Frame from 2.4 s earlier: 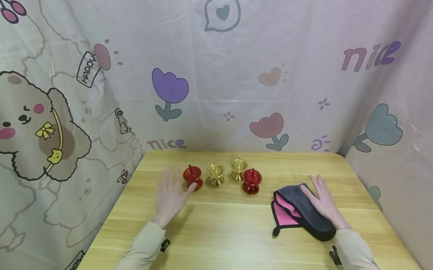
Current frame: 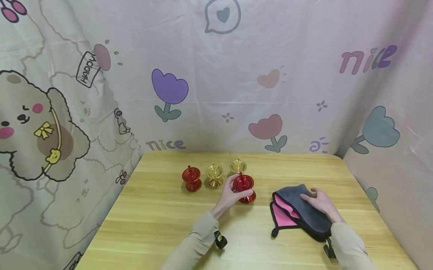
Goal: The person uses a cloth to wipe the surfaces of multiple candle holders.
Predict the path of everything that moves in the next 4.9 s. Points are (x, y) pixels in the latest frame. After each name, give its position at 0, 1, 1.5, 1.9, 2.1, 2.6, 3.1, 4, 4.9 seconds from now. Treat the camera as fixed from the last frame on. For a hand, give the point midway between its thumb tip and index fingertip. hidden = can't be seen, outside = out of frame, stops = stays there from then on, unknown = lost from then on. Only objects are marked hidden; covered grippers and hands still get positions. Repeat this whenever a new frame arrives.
red candle holder: (244, 187) (233, 198) (235, 211) (235, 200) (235, 201) (231, 203) stops
gray and pink cloth: (300, 211) (288, 200) (269, 208) (257, 210) (253, 211) (247, 214) (249, 214) stops
left hand: (242, 183) (229, 189) (236, 199) (234, 194) (234, 195) (236, 199) (240, 200) stops
right hand: (305, 194) (296, 192) (277, 198) (256, 194) (250, 194) (237, 197) (241, 196) (240, 200) (240, 200)

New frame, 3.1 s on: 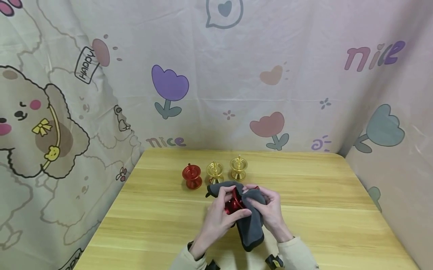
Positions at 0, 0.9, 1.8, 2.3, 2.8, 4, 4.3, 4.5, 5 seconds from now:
gray and pink cloth: (250, 214) (250, 216) (251, 217) (254, 215) (254, 216) (244, 212) (247, 212) (253, 205) (254, 207)
left hand: (240, 200) (240, 202) (239, 203) (241, 203) (242, 203) (234, 198) (235, 198) (238, 202) (236, 208)
right hand: (242, 195) (241, 199) (241, 199) (248, 192) (244, 197) (241, 208) (246, 206) (250, 200) (250, 202)

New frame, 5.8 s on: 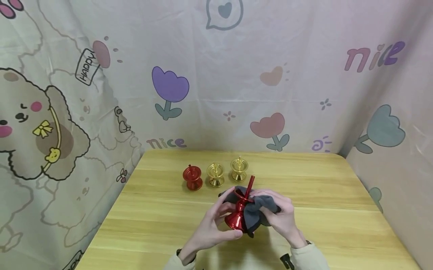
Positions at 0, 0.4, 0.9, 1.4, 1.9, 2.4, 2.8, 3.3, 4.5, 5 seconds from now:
left hand: (234, 211) (236, 208) (234, 205) (232, 205) (233, 206) (235, 205) (233, 205) (233, 207) (232, 205) (230, 200)
right hand: (252, 204) (250, 201) (249, 198) (250, 199) (249, 200) (249, 199) (253, 200) (252, 201) (250, 193) (247, 203)

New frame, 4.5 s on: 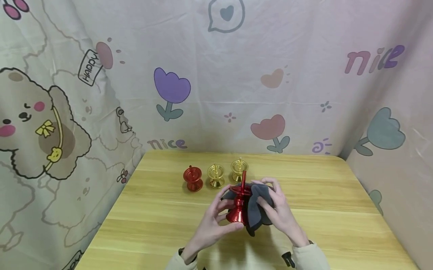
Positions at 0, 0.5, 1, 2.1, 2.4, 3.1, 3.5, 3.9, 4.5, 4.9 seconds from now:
gray and pink cloth: (256, 206) (254, 213) (255, 218) (257, 217) stops
right hand: (251, 194) (248, 204) (248, 204) (249, 205) (249, 204) (250, 203) stops

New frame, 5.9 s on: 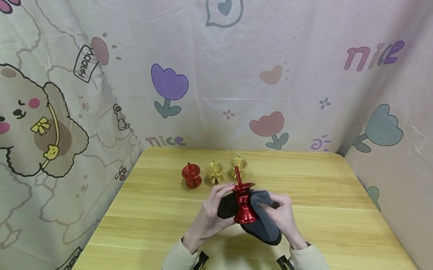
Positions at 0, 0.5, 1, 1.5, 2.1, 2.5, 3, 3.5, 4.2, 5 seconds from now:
red candle holder: (244, 202) (241, 201) (238, 202) (240, 203) (235, 199) (234, 199) (240, 197) (238, 196) (237, 197) (234, 200)
gray and pink cloth: (260, 216) (258, 216) (255, 215) (258, 218) (257, 219) (251, 218) (257, 210) (259, 205) (254, 209) (255, 208)
left hand: (232, 203) (230, 203) (229, 203) (232, 202) (233, 208) (228, 201) (233, 204) (221, 185) (221, 181) (222, 186)
right hand: (251, 201) (250, 202) (247, 203) (249, 204) (250, 208) (246, 211) (255, 203) (248, 207) stops

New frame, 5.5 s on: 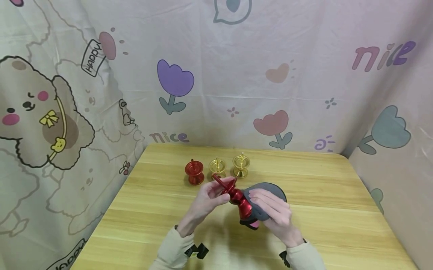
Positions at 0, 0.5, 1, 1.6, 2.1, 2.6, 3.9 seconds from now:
left hand: (229, 187) (230, 190) (229, 189) (230, 189) (229, 196) stops

